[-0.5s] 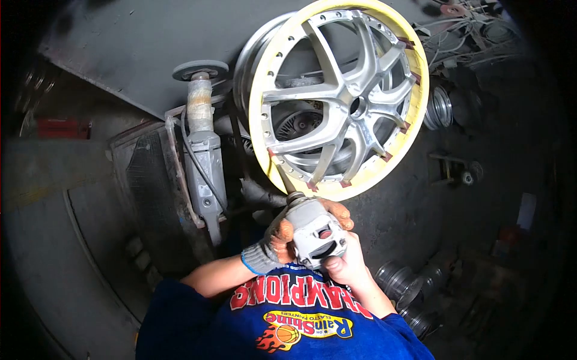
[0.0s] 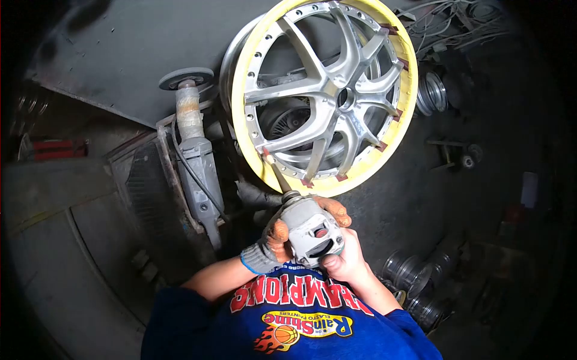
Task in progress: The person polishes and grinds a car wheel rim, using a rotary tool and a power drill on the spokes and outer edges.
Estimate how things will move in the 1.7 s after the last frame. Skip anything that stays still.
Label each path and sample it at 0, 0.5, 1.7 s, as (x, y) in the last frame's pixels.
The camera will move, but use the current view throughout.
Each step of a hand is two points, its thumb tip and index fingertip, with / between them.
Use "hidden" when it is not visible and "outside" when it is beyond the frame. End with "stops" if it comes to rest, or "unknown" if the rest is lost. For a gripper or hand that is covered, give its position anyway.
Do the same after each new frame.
gray handheld rotary grinder: (307, 225) (304, 230) (288, 255)
left hand: (270, 229)/(338, 209) (272, 240)/(337, 216) (338, 255)/(326, 214)
right hand: (321, 263)/(311, 236) (320, 268)/(310, 239) (318, 274)/(305, 242)

